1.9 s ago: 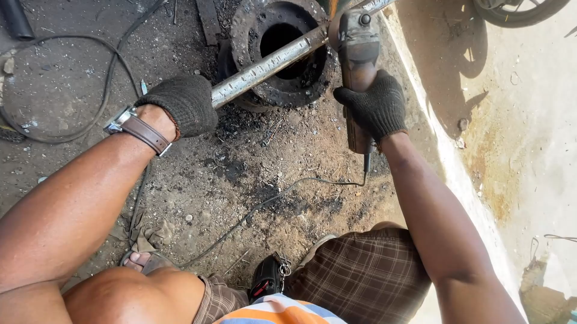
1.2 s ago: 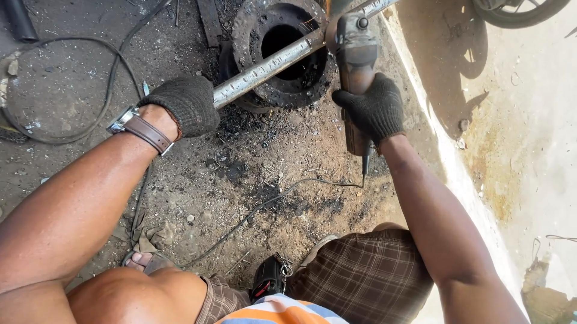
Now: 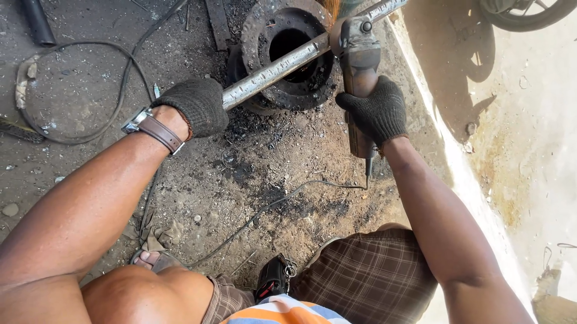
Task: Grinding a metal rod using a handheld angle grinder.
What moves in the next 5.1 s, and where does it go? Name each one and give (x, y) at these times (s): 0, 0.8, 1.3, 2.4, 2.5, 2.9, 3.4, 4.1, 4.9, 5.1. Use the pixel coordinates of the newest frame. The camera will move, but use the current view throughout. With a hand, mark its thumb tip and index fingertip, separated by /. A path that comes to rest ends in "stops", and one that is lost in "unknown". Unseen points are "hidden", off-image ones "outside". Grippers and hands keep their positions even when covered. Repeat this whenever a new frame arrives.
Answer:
angle grinder: (360, 81) (365, 88) (367, 81) (362, 76) (362, 74) (362, 69) (366, 73) (377, 78) (369, 90) (367, 79)
left hand: (223, 113)/(211, 113) (229, 117)/(214, 106) (230, 125)/(218, 110) (226, 116)/(215, 109) (229, 119)/(217, 108) (227, 115)/(213, 114) (227, 117)/(212, 114) (227, 114)/(211, 117) (228, 112)/(213, 111) (234, 109)/(215, 113)
right hand: (334, 99)/(362, 89) (342, 104)/(367, 98) (340, 96)/(367, 91) (333, 93)/(361, 86) (334, 92)/(361, 85) (334, 84)/(361, 79) (337, 92)/(364, 83) (347, 94)/(374, 88) (334, 104)/(357, 98) (338, 97)/(361, 89)

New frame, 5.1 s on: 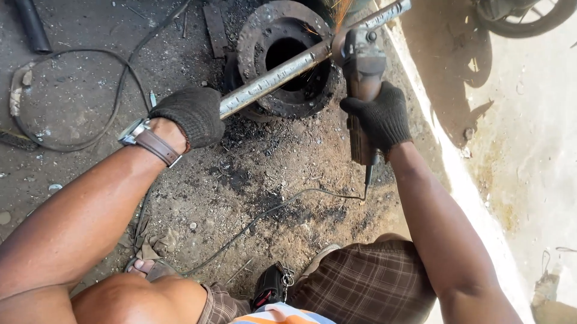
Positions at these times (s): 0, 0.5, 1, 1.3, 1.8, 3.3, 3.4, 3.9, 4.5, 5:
angle grinder: (363, 88) (416, 81) (407, 89) (412, 83) (393, 101) (361, 65) (366, 60) (363, 69) (367, 69) (367, 89)
shiny metal rod: (288, 70) (321, 57) (350, 69) (350, 69) (285, 73) (268, 81) (275, 79) (278, 77) (275, 82) (274, 77)
left hand: (230, 117)/(211, 121) (243, 143)/(213, 94) (66, 299)/outside (101, 317)/outside (166, 160)/(160, 145) (187, 166)/(167, 160) (193, 170)/(170, 163) (182, 171)/(171, 174) (183, 176)/(170, 172) (182, 181)/(163, 180)
right hand: (335, 106)/(357, 98) (383, 88)/(385, 91) (409, 104)/(385, 90) (405, 104)/(397, 87) (383, 104)/(383, 99) (338, 73)/(357, 71) (345, 70)/(358, 62) (343, 75)/(361, 73) (347, 73)/(355, 69) (347, 95)/(362, 89)

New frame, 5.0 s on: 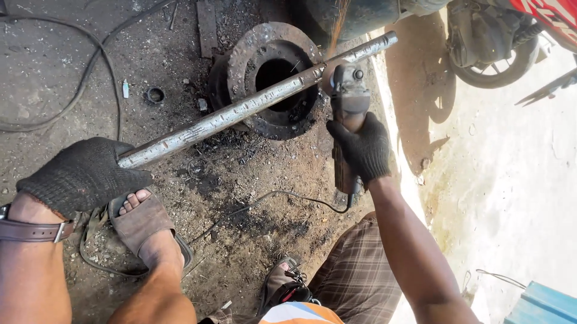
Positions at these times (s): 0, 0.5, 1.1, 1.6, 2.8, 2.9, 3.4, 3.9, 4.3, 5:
angle grinder: (349, 121) (347, 122) (354, 105) (354, 97) (351, 96) (351, 97) (355, 105) (353, 107) (367, 139) (396, 160)
shiny metal rod: (265, 98) (265, 98) (263, 99) (265, 99) (262, 103) (264, 103) (264, 102) (265, 104) (285, 91) (298, 71)
left hand: (151, 183)/(129, 179) (151, 183)/(132, 181) (144, 191)/(133, 183) (149, 181)/(137, 176) (152, 180)/(141, 163) (150, 177)/(140, 165) (154, 179)/(142, 168) (157, 176)/(135, 159) (170, 174)/(143, 141) (208, 140)/(184, 126)
right hand: (331, 125)/(345, 120) (329, 124)/(338, 121) (334, 106)/(344, 105) (331, 108)/(357, 97) (333, 108)/(360, 101) (334, 110)/(360, 104) (338, 118)/(365, 111) (334, 113)/(353, 115) (357, 137)/(358, 137) (395, 140)/(387, 141)

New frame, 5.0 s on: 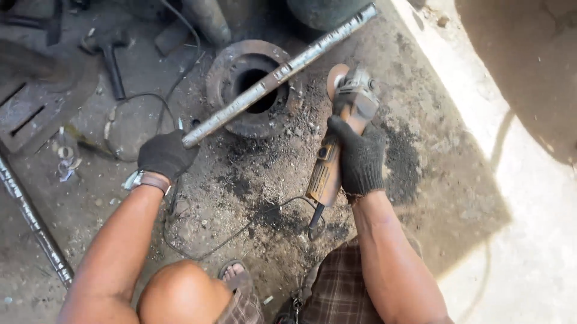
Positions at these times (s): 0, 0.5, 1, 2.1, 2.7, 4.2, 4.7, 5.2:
angle grinder: (341, 133) (324, 138) (302, 125) (313, 97) (312, 94) (319, 88) stops
shiny metal rod: (279, 76) (257, 113) stops
left hand: (199, 147)/(188, 140) (251, 149)/(241, 164) (307, 127)/(327, 134) (337, 102)/(339, 97) (337, 106)/(341, 98) (340, 97)/(345, 90) stops
right hand: (322, 112)/(331, 115) (287, 142)/(329, 132) (278, 166)/(323, 147) (303, 126)/(321, 141) (301, 135)/(327, 142) (316, 125)/(346, 128) (319, 124)/(347, 127) (323, 123)/(352, 125)

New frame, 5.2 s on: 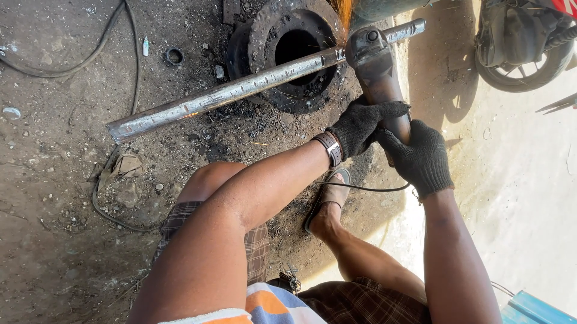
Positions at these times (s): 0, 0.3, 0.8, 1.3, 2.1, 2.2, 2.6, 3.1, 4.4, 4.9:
angle grinder: (380, 87) (380, 86) (379, 78) (378, 79) (378, 82) (378, 81) (378, 81) (377, 81) (375, 74) (379, 77)
left hand: (409, 108)/(394, 96) (407, 107)/(392, 95) (405, 98)/(391, 88) (401, 102)/(389, 91) (403, 105)/(389, 93) (404, 105)/(390, 93) (405, 105)/(391, 93) (405, 105)/(390, 93) (404, 91)/(390, 83) (407, 94)/(393, 87)
right hand: (383, 127)/(399, 134) (385, 126)/(398, 132) (375, 118)/(389, 129) (371, 119)/(385, 132) (374, 120)/(389, 133) (372, 121)/(388, 134) (372, 121)/(387, 134) (372, 121)/(387, 133) (368, 113)/(383, 125) (372, 114)/(387, 128)

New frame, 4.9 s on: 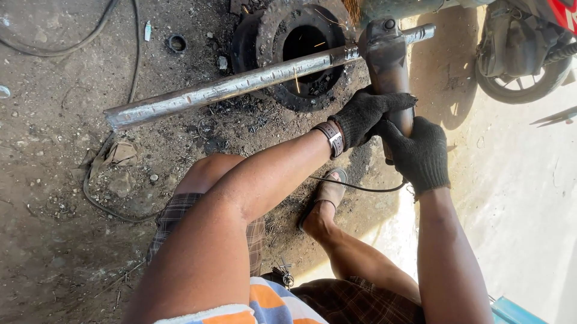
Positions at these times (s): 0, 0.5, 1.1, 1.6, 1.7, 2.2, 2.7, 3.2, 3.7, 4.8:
left hand: (416, 101)/(400, 93) (414, 105)/(398, 97) (412, 93)/(396, 85) (414, 89)/(399, 82) (413, 88)/(398, 83) (409, 101)/(393, 91) (407, 114)/(389, 100) (409, 108)/(390, 98) (406, 110)/(385, 98) (410, 105)/(389, 97)
right hand: (379, 119)/(392, 134) (378, 120)/(391, 134) (374, 112)/(391, 130) (373, 112)/(389, 130) (376, 112)/(388, 128) (374, 121)/(384, 135) (366, 128)/(374, 145) (364, 125)/(374, 145) stops

